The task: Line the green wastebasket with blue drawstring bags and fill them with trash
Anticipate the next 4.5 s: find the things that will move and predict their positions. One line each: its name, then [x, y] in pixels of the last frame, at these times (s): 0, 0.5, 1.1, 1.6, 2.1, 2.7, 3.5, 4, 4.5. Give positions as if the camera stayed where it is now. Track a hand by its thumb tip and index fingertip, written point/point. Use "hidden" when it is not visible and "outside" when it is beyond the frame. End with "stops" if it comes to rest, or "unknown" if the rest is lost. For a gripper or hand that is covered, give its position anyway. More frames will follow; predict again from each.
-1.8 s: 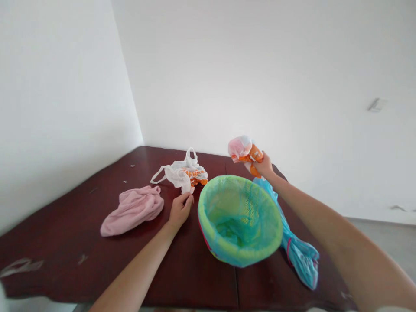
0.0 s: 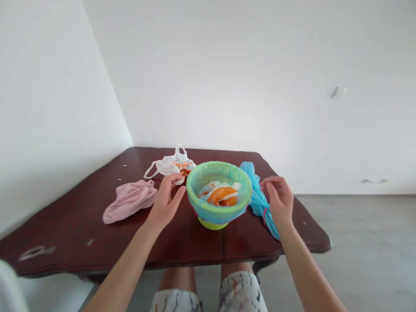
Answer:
blue drawstring bag: [219, 206] [219, 206] [221, 206] [224, 208] [230, 218] [228, 208] [227, 203] [227, 199] [227, 195]
left hand: [183, 189]/[183, 180] [194, 211]/[191, 203] [189, 214]/[193, 213] [191, 198]/[191, 195] [203, 218]/[213, 217] [189, 205]/[197, 200] [203, 184]/[199, 174] [202, 163]/[202, 168] [202, 154]/[203, 157]
right hand: [268, 182]/[266, 183] [242, 217]/[245, 205] [253, 209]/[250, 207] [257, 208]/[252, 209] [255, 226]/[252, 226] [261, 214]/[263, 207] [245, 187]/[248, 183] [244, 176]/[244, 172] [248, 166]/[241, 164]

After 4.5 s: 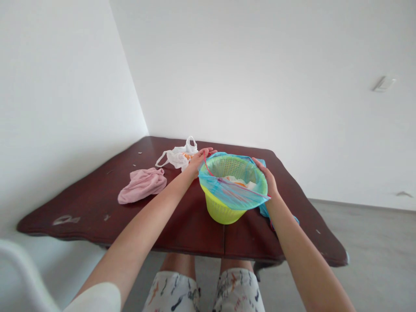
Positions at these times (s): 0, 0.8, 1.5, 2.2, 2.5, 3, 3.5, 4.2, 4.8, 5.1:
blue drawstring bag: [233, 191] [233, 189] [239, 182] [236, 199] [238, 195] [242, 192] [236, 193] [239, 191] stops
left hand: [210, 147]/[211, 150] [200, 146]/[199, 151] [183, 136]/[184, 139] [257, 191]/[268, 168] [247, 187]/[260, 171] [247, 180]/[250, 163] [232, 126]/[237, 111] [291, 113]/[280, 123] [274, 92]/[273, 119] [280, 102]/[279, 120]
right hand: [258, 164]/[250, 160] [269, 186]/[271, 195] [289, 191]/[288, 182] [263, 190]/[262, 174] [270, 194]/[274, 183] [315, 195]/[328, 197] [292, 144]/[297, 139] [268, 61]/[273, 86] [273, 113]/[262, 132] [267, 111]/[268, 134]

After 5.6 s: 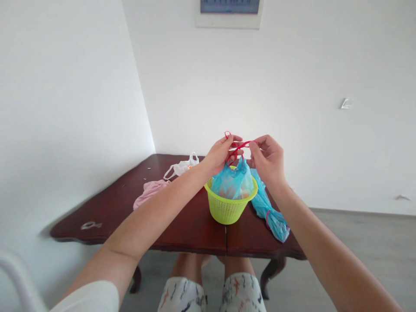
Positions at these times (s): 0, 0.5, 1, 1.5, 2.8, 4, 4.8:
blue drawstring bag: [232, 182] [226, 182] [227, 185] [223, 183] [229, 185] [235, 182] [238, 182]
left hand: [237, 131]/[240, 140] [244, 142]/[241, 153] [234, 140]/[237, 145] [228, 137]/[233, 153] [231, 147]/[231, 171] [220, 150]/[222, 175] [223, 176]/[217, 189]
right hand: [247, 142]/[252, 149] [236, 164]/[235, 164] [230, 149]/[225, 155] [225, 154]/[231, 163] [238, 166]/[245, 172] [265, 164]/[269, 158] [270, 168]/[277, 173]

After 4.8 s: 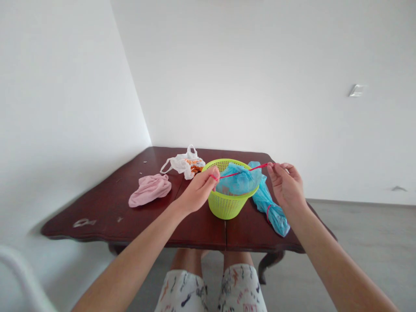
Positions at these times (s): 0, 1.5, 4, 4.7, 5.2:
blue drawstring bag: [239, 179] [224, 118] [227, 155] stops
pink towel: [150, 189] [150, 189] [216, 247] [232, 248] [251, 213]
left hand: [221, 174]/[215, 187] [191, 201]/[191, 204] [213, 257]/[209, 248] [236, 276]/[221, 232] unknown
right hand: [274, 163]/[282, 168] [232, 90]/[233, 88] [224, 257]/[219, 241] [220, 273]/[233, 225] unknown

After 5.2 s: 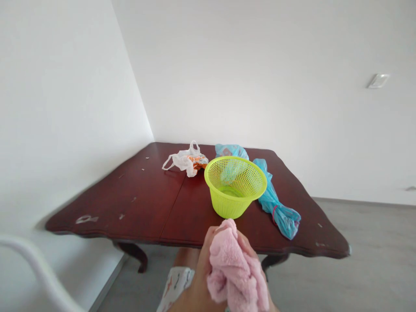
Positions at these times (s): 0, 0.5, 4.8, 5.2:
pink towel: [260, 222] [283, 187] [227, 188] [236, 172]

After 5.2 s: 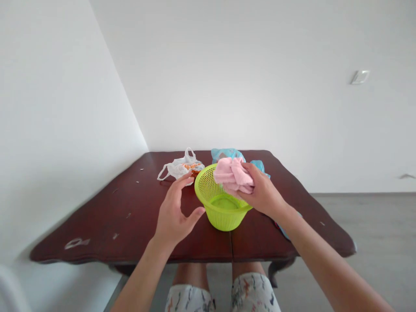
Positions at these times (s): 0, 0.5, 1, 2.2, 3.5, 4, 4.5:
blue drawstring bag: [260, 170] [260, 170] [260, 170] [299, 193] [237, 149] [230, 170] [223, 181]
pink towel: [233, 176] [195, 217] [149, 190] [146, 207] stops
right hand: [236, 186]/[234, 167] [195, 236]/[182, 242] [259, 214]/[259, 205] [302, 162]/[309, 170] [271, 92]/[275, 93] [248, 130]/[251, 133] [225, 189]/[236, 201]

